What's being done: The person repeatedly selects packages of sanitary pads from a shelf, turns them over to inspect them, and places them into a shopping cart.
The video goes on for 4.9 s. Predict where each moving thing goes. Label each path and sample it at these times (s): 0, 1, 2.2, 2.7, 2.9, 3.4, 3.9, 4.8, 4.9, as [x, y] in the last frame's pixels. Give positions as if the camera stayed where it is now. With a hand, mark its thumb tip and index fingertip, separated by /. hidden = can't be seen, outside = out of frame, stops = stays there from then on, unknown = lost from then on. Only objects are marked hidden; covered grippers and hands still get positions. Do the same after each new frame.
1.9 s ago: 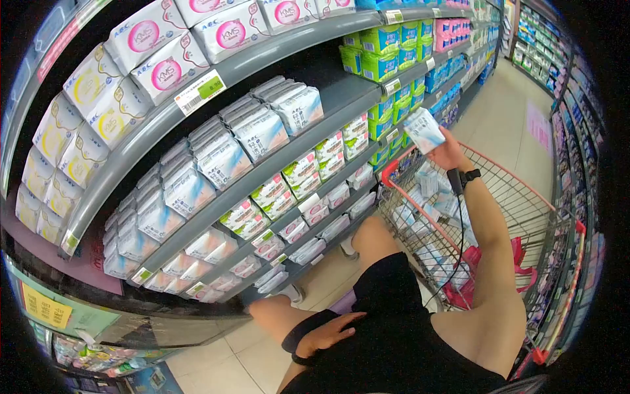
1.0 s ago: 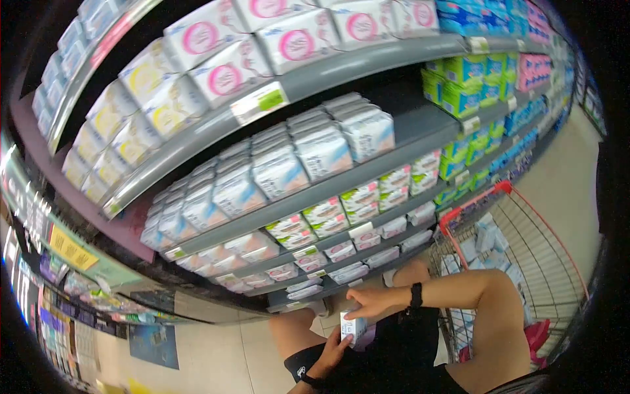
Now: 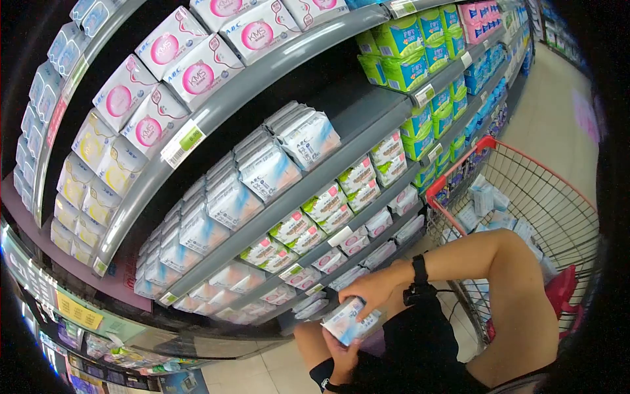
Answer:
white and blue sanitary pad pack: [350, 321] [353, 320] [367, 322] [366, 231] [379, 136] [354, 104] [348, 116] stops
left hand: [357, 335]/[332, 318] [349, 334]/[332, 322] [368, 337]/[356, 321] [334, 360]/[327, 352] [319, 377]/[311, 373] [324, 385]/[310, 376] [325, 385]/[314, 375] [307, 377]/[312, 374] [306, 374]/[309, 369]
right hand: [360, 321]/[345, 304] [344, 307]/[342, 298] [357, 323]/[347, 316] [357, 209]/[333, 222] [381, 111]/[362, 116] [341, 105]/[348, 86] [333, 101]/[336, 98] [481, 150]/[480, 158] [475, 193]/[475, 195]

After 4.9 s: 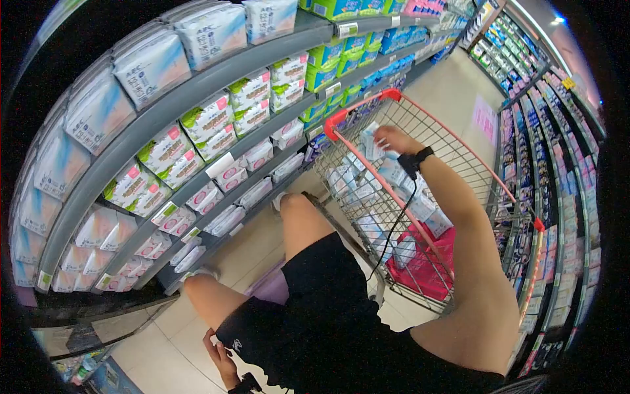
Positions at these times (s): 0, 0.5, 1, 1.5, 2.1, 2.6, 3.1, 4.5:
white and blue sanitary pad pack: hidden hidden [362, 112] [262, 226] [270, 232] stops
left hand: [216, 341]/[215, 333] [207, 342]/[225, 347] [177, 351]/[207, 328] unknown
right hand: [376, 135]/[374, 137] [362, 193]/[357, 172] [381, 91]/[350, 86] [257, 203]/[241, 203] [264, 204]/[248, 205] [261, 204]/[247, 206] [258, 208]/[244, 210] [257, 206]/[246, 211]

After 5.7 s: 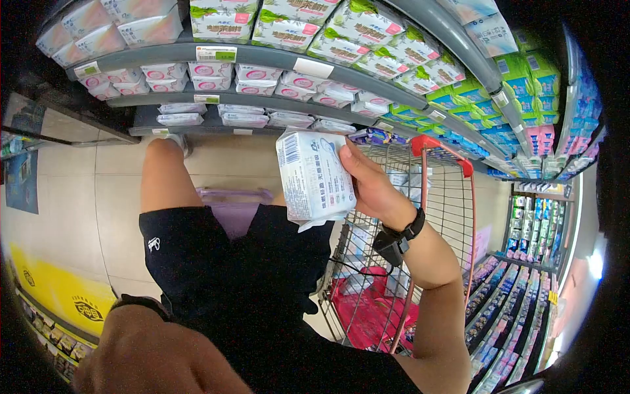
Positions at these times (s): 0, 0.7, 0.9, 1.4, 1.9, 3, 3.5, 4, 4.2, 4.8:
white and blue sanitary pad pack: [316, 177] [315, 178] [315, 178] [314, 176] [312, 177] [308, 176] [296, 199] [303, 206] [311, 214] [284, 212]
right hand: [341, 147]/[316, 134] [339, 146]/[314, 135] [339, 144]/[313, 135] [335, 146]/[310, 137] [336, 147]/[310, 137] [335, 147]/[311, 134] [308, 173]/[288, 157] [319, 221]/[288, 172] [321, 225]/[289, 177] [311, 204]/[279, 175]

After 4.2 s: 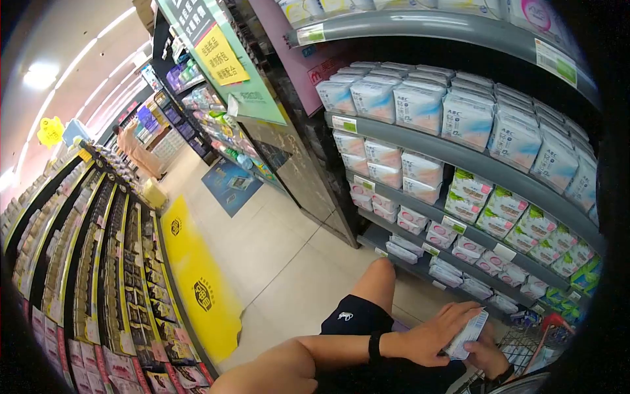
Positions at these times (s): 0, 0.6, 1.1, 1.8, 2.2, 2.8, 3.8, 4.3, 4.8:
white and blue sanitary pad pack: [467, 335] [455, 329] [458, 317] [458, 328] [455, 315] [454, 323] [448, 324] [474, 322] hidden
left hand: [448, 356]/[478, 307] [445, 351]/[466, 298] [449, 339]/[454, 294] [444, 353]/[463, 304] [445, 339]/[456, 292] [447, 317]/[449, 300] [445, 338]/[440, 316] [455, 342]/[462, 317] [419, 304]/[421, 294]
right hand: [467, 345]/[464, 317] [469, 330]/[461, 313] [466, 340]/[474, 307] [460, 340]/[476, 302] [464, 336]/[468, 306] [458, 344]/[469, 324] [479, 316]/[448, 323] [506, 319]/[476, 308] unknown

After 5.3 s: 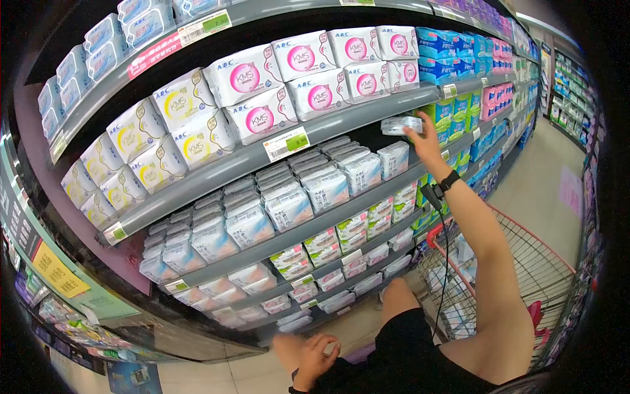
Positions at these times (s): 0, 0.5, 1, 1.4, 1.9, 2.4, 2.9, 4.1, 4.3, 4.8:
white and blue sanitary pad pack: [402, 126] [380, 139] stops
white and blue sanitary pad pack: hidden hidden hidden hidden hidden hidden [467, 221] [364, 319] [358, 310] [356, 310]
left hand: [339, 345]/[335, 340] [345, 348]/[341, 341] [345, 351]/[342, 344] [346, 353]/[343, 346] [358, 348]/[351, 348] [368, 355]/[363, 353] [363, 353]/[360, 349] [370, 333]/[345, 311] [368, 326]/[338, 309] [355, 326]/[333, 311]
right hand: [407, 126]/[414, 114] [373, 142]/[381, 128] [374, 140]/[380, 136] [436, 136]/[435, 138] [474, 223]/[471, 229] [431, 281]/[433, 274] [472, 222]/[470, 221] [363, 308]/[356, 304] [361, 304]/[356, 295] [363, 311]/[354, 295]

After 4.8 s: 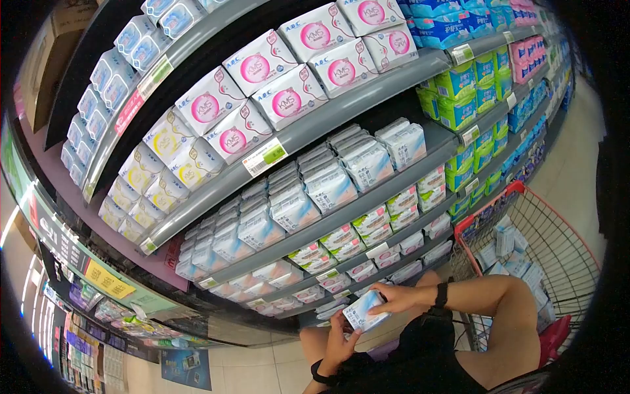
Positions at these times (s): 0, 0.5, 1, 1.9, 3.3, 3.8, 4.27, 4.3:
white and blue sanitary pad pack: [365, 311] [362, 312] [363, 315] [358, 318] [380, 183] [389, 109] [379, 121] [378, 122]
left hand: [362, 328]/[343, 311] [364, 324]/[343, 309] [358, 324]/[342, 306] [337, 322]/[355, 312] [336, 344]/[332, 339] [351, 347]/[349, 339] [333, 350]/[328, 342] [333, 350]/[328, 342]
right hand: [368, 315]/[368, 295] [368, 307]/[368, 302] [369, 316]/[365, 302] [373, 319]/[356, 306] [382, 191]/[377, 151] [383, 116]/[397, 88] [367, 123]/[378, 104] [366, 123]/[378, 104]

